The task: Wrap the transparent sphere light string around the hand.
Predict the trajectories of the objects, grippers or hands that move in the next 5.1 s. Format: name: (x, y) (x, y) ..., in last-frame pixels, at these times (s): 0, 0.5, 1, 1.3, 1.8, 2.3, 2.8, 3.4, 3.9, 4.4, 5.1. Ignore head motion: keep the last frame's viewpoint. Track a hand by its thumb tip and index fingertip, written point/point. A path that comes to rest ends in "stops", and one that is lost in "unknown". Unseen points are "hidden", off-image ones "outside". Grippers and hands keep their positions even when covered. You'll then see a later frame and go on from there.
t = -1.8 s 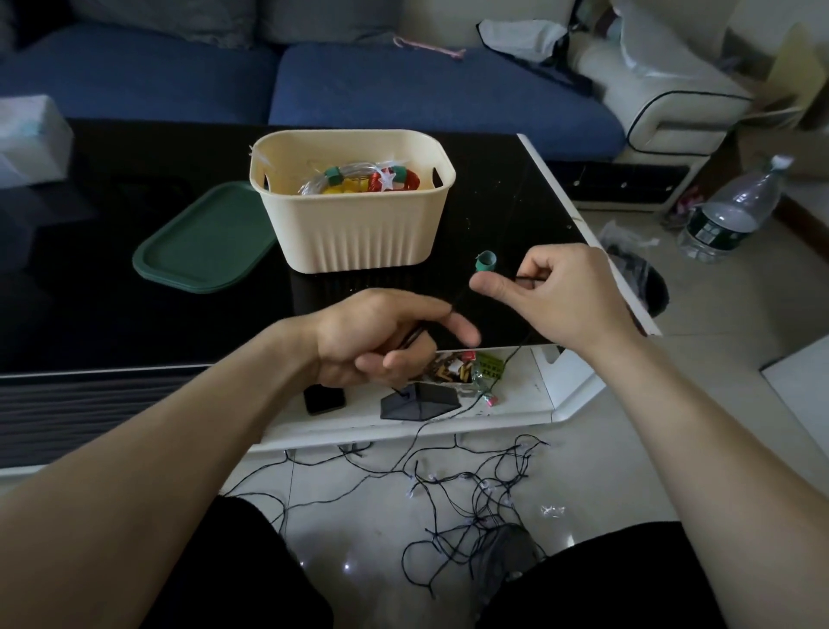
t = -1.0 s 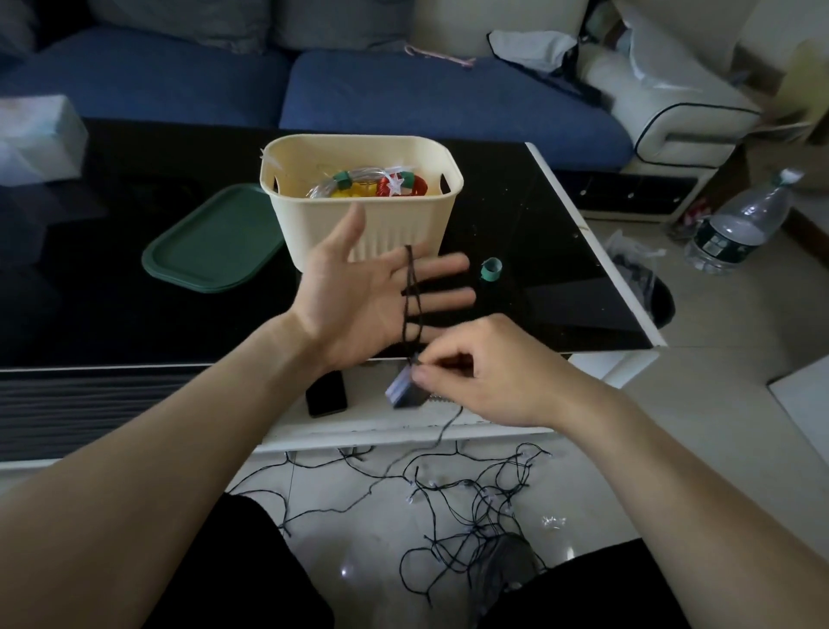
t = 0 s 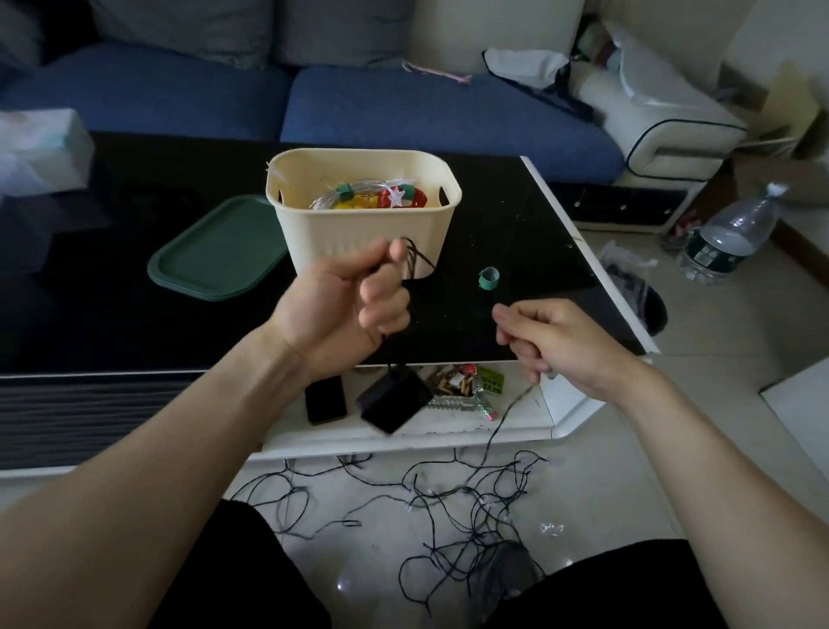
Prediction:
black light string with transparent spheres and solar box: (394, 399) (392, 437) (369, 435) (413, 409) (376, 437) (377, 436) (375, 411) (371, 452) (382, 404) (384, 458) (399, 397)
left hand: (394, 249)/(407, 258) (431, 280)/(447, 314) (460, 338)/(473, 387) (394, 253)/(392, 274) (449, 312)/(462, 367) (446, 316)/(435, 358) (402, 285)/(432, 295) (433, 349)/(453, 387) (382, 268)/(393, 271) (448, 333)/(447, 401) (359, 246)/(406, 261)
right hand: (491, 309)/(499, 346) (426, 389)/(416, 398) (466, 340)/(480, 351) (463, 339)/(471, 381) (411, 388)/(414, 405) (465, 333)/(472, 364) (421, 391)/(398, 395) (448, 340)/(461, 334) (458, 387)/(432, 404) (438, 365)/(421, 378) (441, 371)/(438, 401)

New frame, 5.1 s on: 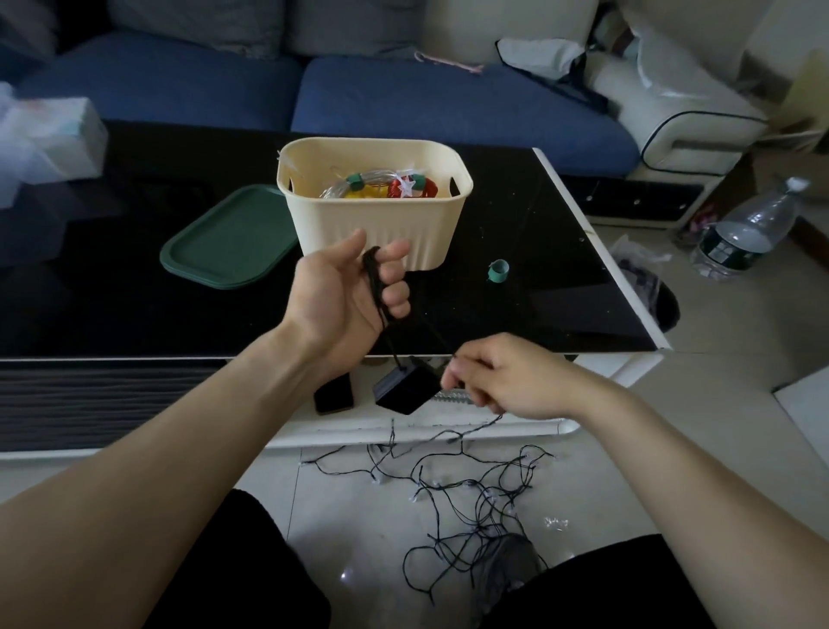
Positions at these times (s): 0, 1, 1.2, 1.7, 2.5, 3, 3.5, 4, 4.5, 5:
black light string with transparent spheres and solar box: (407, 386) (357, 405) (391, 387) (382, 393) (379, 424) (379, 406) (380, 409) (386, 455) (375, 417) (376, 414)
left hand: (369, 234)/(416, 249) (435, 288)/(410, 321) (378, 233)/(425, 273) (415, 279)/(443, 280) (454, 330)/(451, 386) (371, 227)/(381, 294) (421, 264)/(454, 328) (452, 307)/(447, 371) (382, 262)/(358, 288) (376, 255)/(383, 274)
right hand: (449, 361)/(446, 391) (482, 306)/(491, 345) (485, 305)/(487, 343) (385, 396)/(398, 421) (466, 342)/(465, 346) (488, 330)/(484, 351) (402, 395)/(393, 405) (477, 327)/(491, 341) (475, 322)/(484, 358) (461, 329)/(472, 365)

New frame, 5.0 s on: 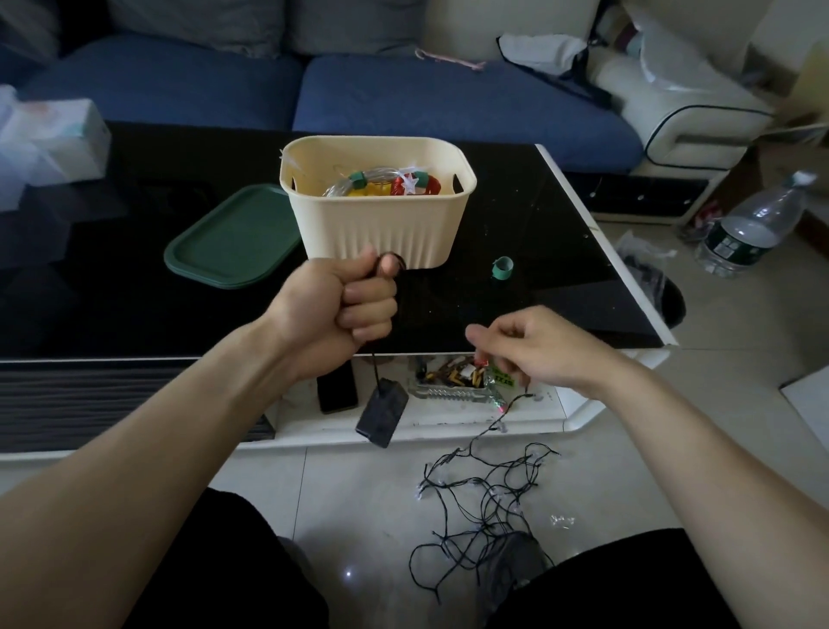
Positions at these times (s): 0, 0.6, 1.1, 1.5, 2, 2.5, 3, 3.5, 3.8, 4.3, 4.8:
black light string with transparent spheres and solar box: (382, 412) (366, 384) (389, 482) (405, 381) (360, 382) (402, 464) (389, 422) (358, 420) (367, 418) (352, 397) (391, 484)
left hand: (380, 253)/(389, 272) (393, 251)/(413, 277) (467, 330)/(458, 379) (396, 259)/(391, 287) (354, 224)/(400, 252) (453, 304)/(470, 387) (435, 301)/(395, 329) (392, 273)/(352, 304) (364, 251)/(346, 290) (373, 245)/(406, 281) (468, 328)/(445, 388)
right hand: (466, 326)/(478, 363) (419, 406)/(408, 441) (461, 310)/(479, 354) (468, 293)/(443, 346) (431, 375)/(413, 388) (434, 360)/(468, 332) (418, 361)/(411, 311) (416, 382)/(403, 299) (404, 358)/(406, 372) (398, 382)/(397, 393) (446, 362)/(441, 322)

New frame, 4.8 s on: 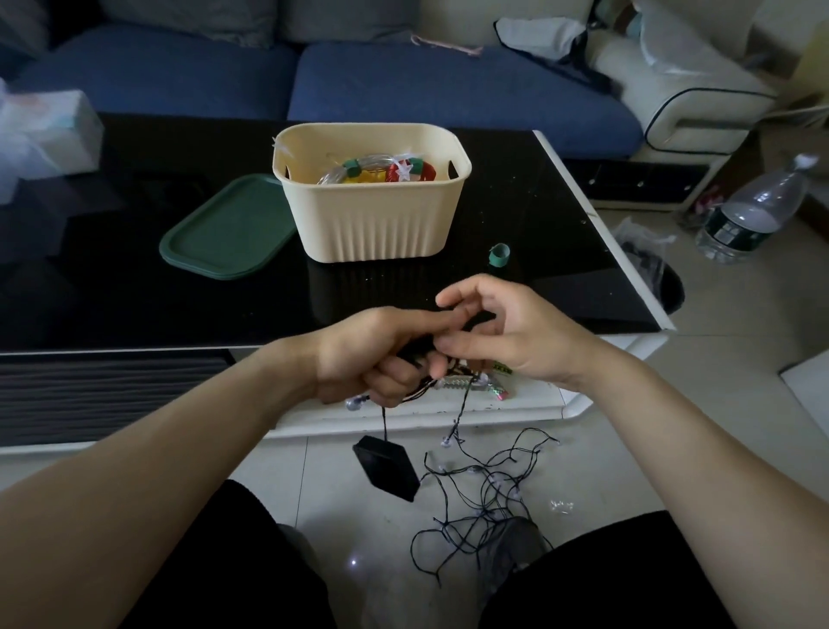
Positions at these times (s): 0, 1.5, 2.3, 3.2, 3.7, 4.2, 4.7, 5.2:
black light string with transparent spheres and solar box: (386, 467) (362, 428) (337, 377) (363, 436) (376, 385) (374, 389) (367, 438) (367, 431)
left hand: (462, 312)/(439, 372) (452, 315)/(427, 370) (350, 226)/(369, 247) (458, 324)/(441, 382) (371, 224)/(375, 261) (396, 250)/(421, 282) (449, 307)/(435, 373) (448, 339)/(416, 368)
right hand: (440, 347)/(436, 308) (413, 376)/(442, 352) (457, 341)/(461, 354) (445, 346)/(456, 347) (458, 326)/(464, 351) (401, 393)/(388, 405) (449, 363)/(446, 331) (442, 372)/(449, 353)

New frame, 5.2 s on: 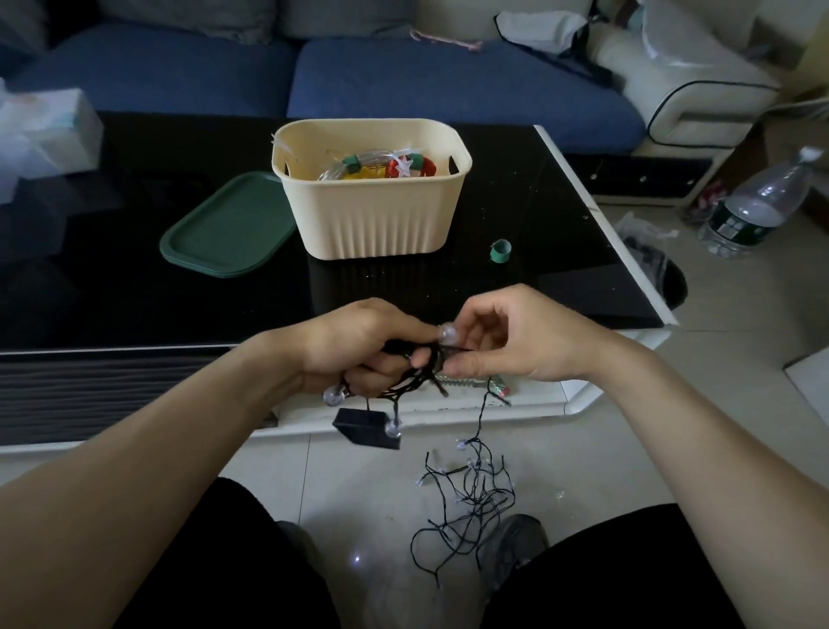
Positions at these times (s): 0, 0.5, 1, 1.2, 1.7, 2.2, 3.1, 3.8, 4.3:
black light string with transparent spheres and solar box: (368, 428) (391, 362) (379, 415) (419, 412) (363, 419) (355, 417) (383, 406) (361, 389) (366, 423)
left hand: (449, 335)/(417, 365) (333, 213)/(389, 237) (426, 313)/(441, 322) (433, 353)/(448, 333) (440, 346)/(406, 369) (415, 275)/(422, 312) (435, 307)/(437, 335) (430, 344)/(446, 338) (455, 337)/(417, 378)
right hand: (443, 368)/(450, 349) (419, 358)/(427, 379) (414, 364)/(414, 377) (432, 357)/(442, 361) (437, 357)/(466, 336) (441, 306)/(445, 333) (416, 366)/(402, 370) (432, 366)/(430, 362) (437, 354)/(453, 348)

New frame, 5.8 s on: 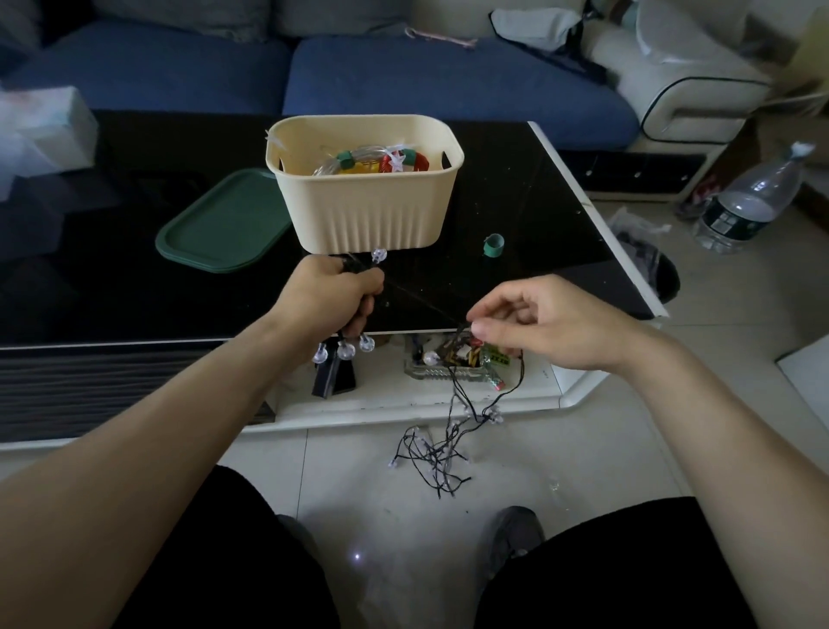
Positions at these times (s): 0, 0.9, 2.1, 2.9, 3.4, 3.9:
black light string with transparent spheres and solar box: (334, 372) (345, 386) (323, 391) (353, 399) (398, 403) (440, 402)
left hand: (378, 275)/(375, 295) (412, 282)/(406, 304) (435, 316)/(422, 342) (442, 291)/(453, 311) (459, 332)/(447, 354) (419, 259)/(416, 272)
right hand: (472, 326)/(467, 323) (443, 375)/(435, 314) (491, 303)/(496, 298) (438, 357)/(422, 358) (455, 342)/(470, 338) (461, 315)/(463, 326)

